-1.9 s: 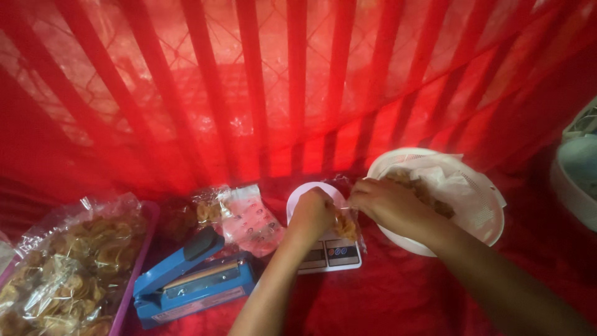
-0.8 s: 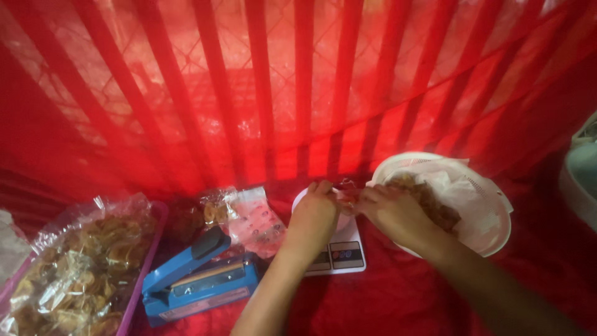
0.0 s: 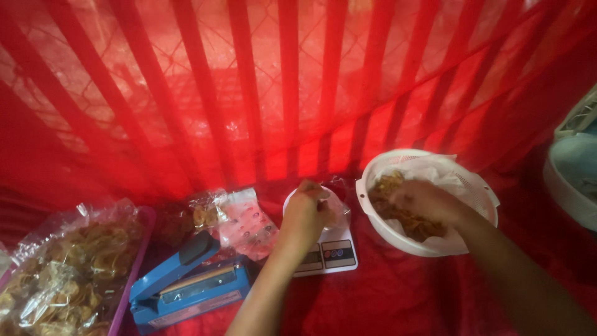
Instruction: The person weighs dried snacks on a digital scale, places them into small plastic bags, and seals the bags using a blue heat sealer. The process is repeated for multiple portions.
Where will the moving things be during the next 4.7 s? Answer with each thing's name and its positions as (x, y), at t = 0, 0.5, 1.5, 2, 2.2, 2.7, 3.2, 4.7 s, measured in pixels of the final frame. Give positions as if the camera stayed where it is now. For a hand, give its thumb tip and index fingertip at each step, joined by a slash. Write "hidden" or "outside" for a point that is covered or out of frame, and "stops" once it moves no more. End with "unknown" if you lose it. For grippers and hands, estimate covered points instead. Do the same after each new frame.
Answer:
small clear plastic bag of dried snacks: (334, 211) (339, 214) (316, 195) (315, 203) (313, 203) (311, 202) (319, 199) (323, 202)
left hand: (328, 212)/(327, 200) (335, 216)/(334, 192) (308, 191)/(311, 190) (306, 218)/(316, 214) (304, 219)/(318, 216) (309, 225)/(314, 213) (315, 206)/(317, 203) (318, 202)/(318, 181)
right hand: (394, 206)/(397, 205) (411, 208)/(408, 208) (335, 197)/(328, 197) (366, 202)/(360, 196) (411, 185)/(406, 169) (423, 201)/(411, 199) (400, 194)/(395, 195) (404, 206)/(404, 207)

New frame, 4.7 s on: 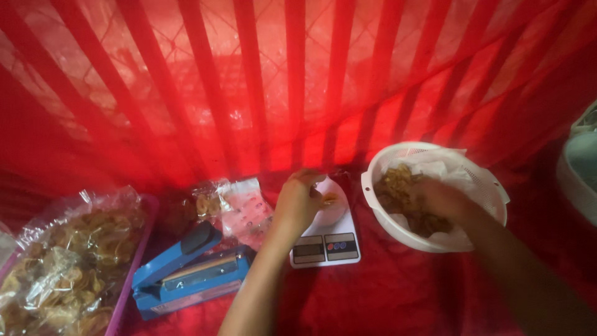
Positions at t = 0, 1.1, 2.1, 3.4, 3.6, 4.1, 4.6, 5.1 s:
right hand: (411, 202)/(410, 204) (426, 196)/(416, 189) (426, 201)/(427, 200) (409, 201)/(406, 205) (410, 207)/(407, 208) (430, 178)/(423, 179) (419, 181)/(417, 180) (393, 186)/(391, 184)

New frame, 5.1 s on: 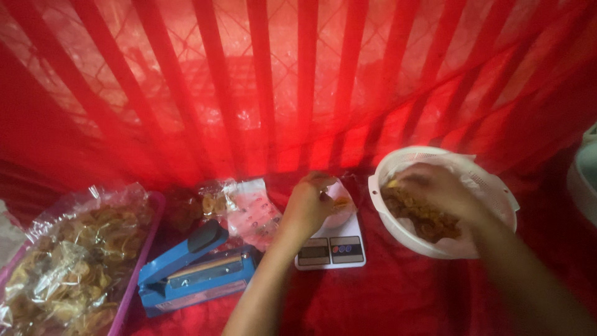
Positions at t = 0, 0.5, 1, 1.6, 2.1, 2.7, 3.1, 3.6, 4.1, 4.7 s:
left hand: (335, 204)/(335, 181) (326, 200)/(333, 179) (330, 202)/(331, 178) (336, 209)/(341, 185) (335, 203)/(341, 182) (350, 211)/(349, 187) (333, 201)/(340, 181) stops
right hand: (400, 186)/(398, 184) (402, 173)/(399, 171) (413, 199)/(417, 196) (365, 186)/(362, 179) (414, 213)/(415, 211) (361, 186)/(356, 174) (404, 202)/(403, 199) (409, 198)/(407, 195) (411, 192)/(408, 189) (395, 195)/(393, 192)

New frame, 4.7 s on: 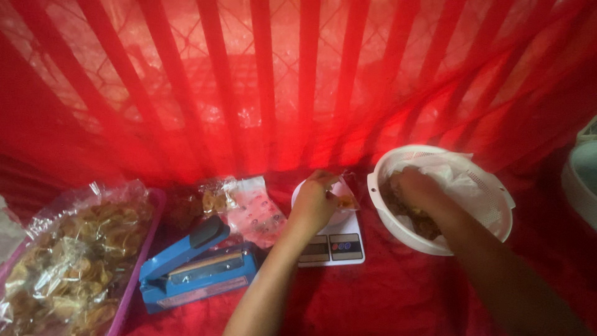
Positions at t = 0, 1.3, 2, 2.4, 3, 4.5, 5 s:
small clear plastic bag of dried snacks: (345, 198) (325, 196) (325, 197) (325, 195) (324, 203) (323, 179) (327, 176)
left hand: (335, 198)/(341, 178) (326, 202)/(328, 198) (320, 211)/(328, 207) (321, 217)/(326, 206) (300, 204)/(300, 198) (313, 163)/(296, 144) (310, 161)/(317, 160)
right hand: (394, 194)/(392, 191) (341, 205)/(336, 200) (424, 169)/(421, 153) (364, 217)/(354, 209) (345, 199)/(352, 198) (340, 162)/(330, 162) (349, 158)/(338, 154)

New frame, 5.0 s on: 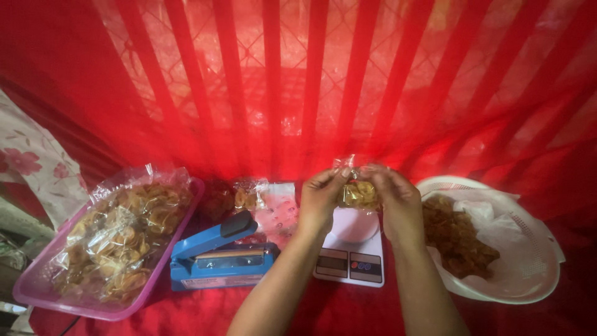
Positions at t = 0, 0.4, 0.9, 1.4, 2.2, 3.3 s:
small clear plastic bag of dried snacks: (358, 189) (362, 194) (364, 196) (359, 198) (357, 196) (218, 255)
left hand: (344, 172)/(351, 172) (347, 174)/(349, 175) (344, 171)/(350, 176) (343, 170)/(346, 175) (347, 174)/(349, 174) (224, 281)/(220, 264)
right hand: (383, 175)/(373, 169) (389, 171)/(379, 170) (395, 170)/(383, 173) (391, 176)/(381, 169) (392, 179)/(380, 172) (237, 262)/(223, 257)

